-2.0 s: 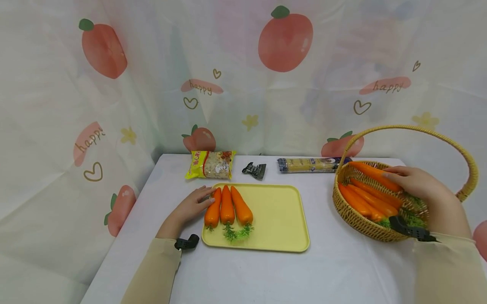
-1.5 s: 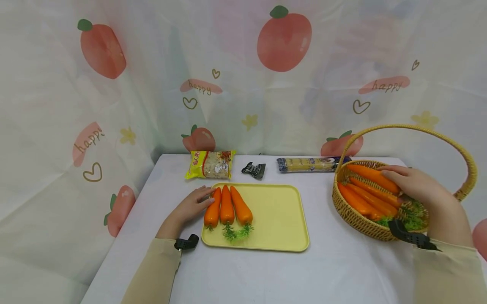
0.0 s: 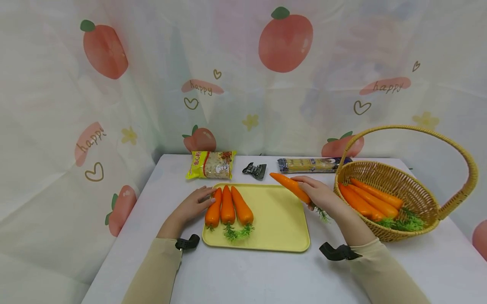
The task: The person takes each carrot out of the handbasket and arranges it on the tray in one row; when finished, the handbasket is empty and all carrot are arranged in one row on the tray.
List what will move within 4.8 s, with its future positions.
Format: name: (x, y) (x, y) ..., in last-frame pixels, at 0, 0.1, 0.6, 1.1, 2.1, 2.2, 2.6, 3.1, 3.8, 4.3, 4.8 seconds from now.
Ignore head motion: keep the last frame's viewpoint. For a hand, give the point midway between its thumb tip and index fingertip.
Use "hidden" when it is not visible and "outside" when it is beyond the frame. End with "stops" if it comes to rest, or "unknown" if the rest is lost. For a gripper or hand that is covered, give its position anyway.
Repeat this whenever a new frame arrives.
orange carrot with green leaves: (292, 187) (287, 189) (267, 196) (255, 199) (250, 204) stops
right hand: (302, 181) (297, 183) (278, 190) (266, 193) (260, 199) (261, 198) (267, 196) (263, 202) (291, 185) (348, 172) (364, 182)

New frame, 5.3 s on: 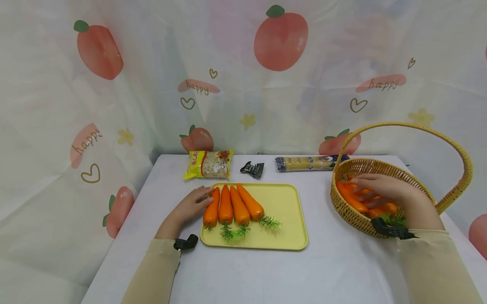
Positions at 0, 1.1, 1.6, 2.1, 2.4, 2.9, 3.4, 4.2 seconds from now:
orange carrot with green leaves: (352, 197) (353, 199) (354, 198) (354, 197) (359, 192) (365, 178) (355, 176) (334, 185)
right hand: (358, 182) (350, 193) (351, 194) (355, 192) (362, 186) (366, 172) (358, 169) (336, 179)

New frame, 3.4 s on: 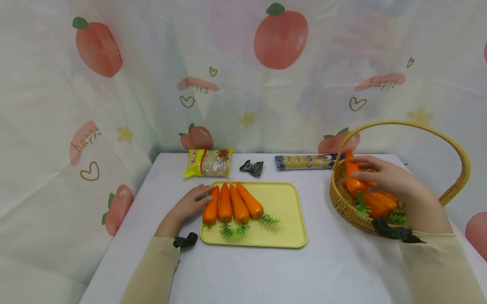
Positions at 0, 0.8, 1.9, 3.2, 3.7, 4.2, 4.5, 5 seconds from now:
orange carrot with green leaves: (354, 175) (333, 183) (270, 191) (260, 200) (260, 201) (263, 200) (267, 198) (267, 198)
right hand: (357, 168) (336, 178) (276, 185) (270, 196) (270, 198) (274, 194) (282, 187) (325, 172)

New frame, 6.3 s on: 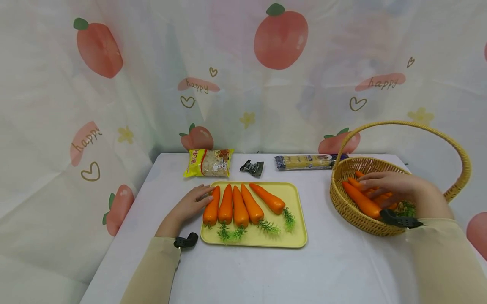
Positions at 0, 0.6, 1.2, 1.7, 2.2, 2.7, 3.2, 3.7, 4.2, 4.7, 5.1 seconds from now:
orange carrot with green leaves: (362, 199) (362, 199) (362, 199) (356, 202) (356, 201) (361, 196) (367, 182) (368, 173) (366, 169) (348, 180) (330, 185)
right hand: (367, 183) (360, 190) (356, 194) (356, 197) (356, 197) (363, 189) (370, 176) (372, 166) (371, 162) (354, 173) (335, 179)

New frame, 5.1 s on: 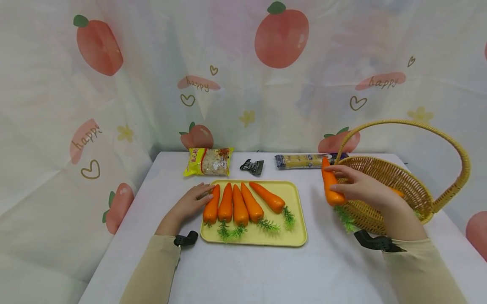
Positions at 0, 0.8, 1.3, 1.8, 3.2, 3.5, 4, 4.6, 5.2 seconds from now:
orange carrot with green leaves: (331, 183) (297, 184) (286, 189) (280, 194) (276, 200) stops
right hand: (335, 178) (301, 178) (291, 183) (285, 188) (283, 196) (283, 197) (286, 193) (311, 179) (360, 171)

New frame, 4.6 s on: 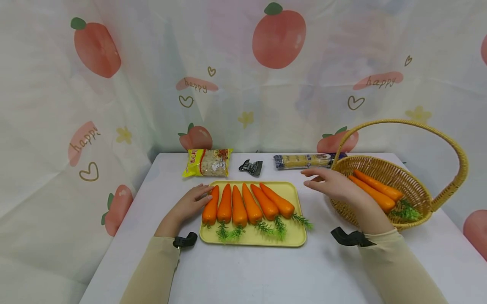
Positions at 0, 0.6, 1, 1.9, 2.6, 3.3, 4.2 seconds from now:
orange carrot with green leaves: (373, 194) (373, 194) (373, 194) (373, 194) (367, 194) (368, 193) (367, 181)
right hand: (310, 179) (358, 171) (370, 176) (375, 187) (373, 193) (375, 190) (374, 176)

